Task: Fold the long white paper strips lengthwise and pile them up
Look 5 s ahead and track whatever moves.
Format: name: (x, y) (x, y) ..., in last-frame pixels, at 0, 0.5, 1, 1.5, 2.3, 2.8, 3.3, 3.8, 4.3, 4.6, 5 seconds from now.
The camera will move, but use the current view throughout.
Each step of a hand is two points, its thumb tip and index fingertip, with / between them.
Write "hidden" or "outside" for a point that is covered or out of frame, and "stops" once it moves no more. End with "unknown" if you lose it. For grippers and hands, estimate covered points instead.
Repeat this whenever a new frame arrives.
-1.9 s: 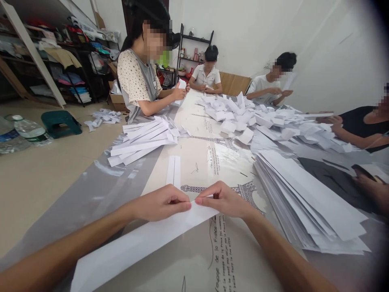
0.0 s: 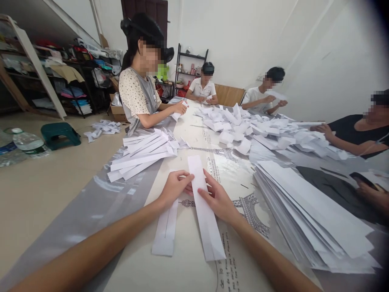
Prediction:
long white paper strip: (204, 203) (204, 207) (207, 204) (208, 202) (210, 207) (208, 203) (208, 205) (209, 205) (209, 204) (211, 204) (197, 178)
left hand: (198, 175)/(194, 182) (197, 177)/(191, 181) (198, 175)/(193, 180) (194, 171)/(197, 181) (197, 172)/(196, 184) (195, 170)/(194, 182) (191, 167)/(189, 180) (190, 166)/(188, 178) (186, 161)/(187, 171) (200, 174)/(198, 183) (185, 163)/(184, 171)
right hand: (198, 187)/(203, 168) (200, 190)/(200, 170) (201, 183)/(194, 175) (205, 183)/(200, 168) (200, 190)/(191, 177) (198, 196)/(195, 197) (196, 200)/(197, 203) (197, 202)/(199, 204) (198, 202)/(199, 204) (199, 200)/(200, 202) (207, 187)/(200, 184)

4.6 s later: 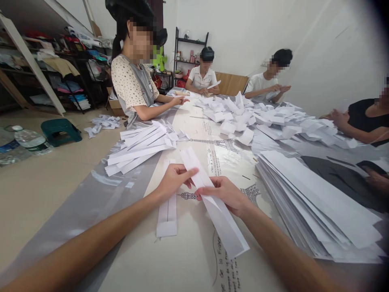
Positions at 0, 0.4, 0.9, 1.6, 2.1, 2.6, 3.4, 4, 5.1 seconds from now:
long white paper strip: (210, 196) (195, 170) (193, 169) (201, 182) (197, 175) (190, 163) (183, 157) (180, 155) (184, 157)
left hand: (199, 166)/(196, 176) (183, 155)/(182, 163) (182, 154)/(182, 162) (193, 161)/(193, 170) (198, 171)/(197, 176) (194, 165)/(193, 169) (183, 155)/(181, 157) (181, 156)/(180, 158) (185, 157)/(185, 160)
right hand: (197, 193)/(199, 195) (205, 179)/(199, 177) (204, 191)/(199, 186) (199, 189)/(199, 191) (201, 188)/(200, 193) (201, 187)/(201, 193) (203, 179)/(201, 185) (202, 181)/(200, 184) (203, 174)/(201, 184)

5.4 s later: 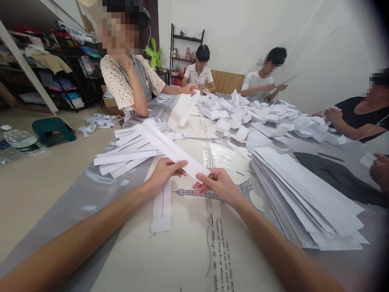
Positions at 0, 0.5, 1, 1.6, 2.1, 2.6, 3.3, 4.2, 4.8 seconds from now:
left hand: (189, 163)/(187, 170) (176, 155)/(173, 157) (174, 159)/(175, 154) (177, 157)/(178, 151) (177, 158)/(175, 148) (179, 160)/(179, 154) (179, 162)/(181, 155) (181, 156)/(179, 159) (181, 157)/(183, 161)
right hand: (196, 174)/(194, 183) (206, 164)/(204, 168) (208, 166)/(208, 164) (207, 170)/(208, 167) (211, 163)/(210, 165) (204, 170)/(202, 168) (197, 177)/(196, 165) (197, 172)/(194, 173) (190, 184)/(186, 185)

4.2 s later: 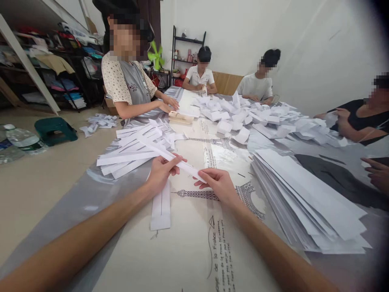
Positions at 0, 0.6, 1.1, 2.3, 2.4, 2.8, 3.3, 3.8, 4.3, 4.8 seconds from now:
long white paper strip: (173, 158) (174, 155) (183, 155) (208, 162) (207, 164) (193, 176) (184, 182) (179, 181) (175, 185) (172, 189)
left hand: (182, 157)/(181, 159) (183, 157)/(184, 162) (194, 167)/(196, 173) (195, 173)/(184, 185) (194, 175)/(182, 185) (200, 175)/(193, 185) (199, 177)/(194, 187) (197, 173)/(192, 185) (199, 177)/(186, 189) (199, 179)/(186, 189)
right hand: (199, 172)/(196, 174) (191, 184)/(187, 186) (191, 182)/(188, 188) (213, 163)/(210, 161) (217, 161)/(214, 162) (209, 165)/(207, 164) (215, 161)/(213, 163) (210, 164)/(210, 163) (207, 166)/(205, 174) (207, 167)/(207, 178)

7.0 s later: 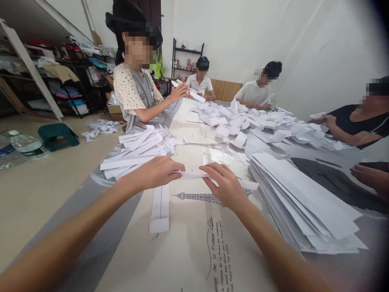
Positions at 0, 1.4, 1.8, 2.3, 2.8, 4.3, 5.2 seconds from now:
long white paper strip: (201, 174) (185, 184) (187, 183) (184, 183) (185, 185) (187, 190) (187, 185)
left hand: (182, 175)/(178, 180) (174, 214)/(180, 196) (176, 205)/(179, 202) (178, 222)/(179, 215) (174, 221)/(177, 220) (178, 221)/(181, 220) (181, 216)/(177, 220)
right hand: (209, 174)/(199, 171) (186, 224)/(184, 219) (188, 221)/(181, 222) (188, 221)/(182, 222) (189, 211)/(181, 209) (182, 178)/(178, 164) (183, 179)/(180, 168)

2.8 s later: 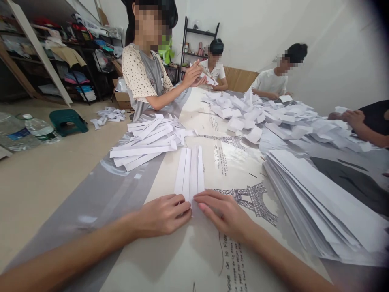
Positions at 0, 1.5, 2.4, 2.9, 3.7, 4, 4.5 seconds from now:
left hand: (185, 215)/(188, 214) (189, 215)/(193, 215) (192, 210)/(188, 213) (194, 210)/(188, 213) (187, 204)/(198, 203) (191, 207)/(197, 204) (194, 209)/(197, 204)
right hand: (201, 206)/(192, 203) (193, 171)/(189, 156) (194, 172)/(190, 160) (201, 209)/(204, 216) (202, 207)/(203, 214) stops

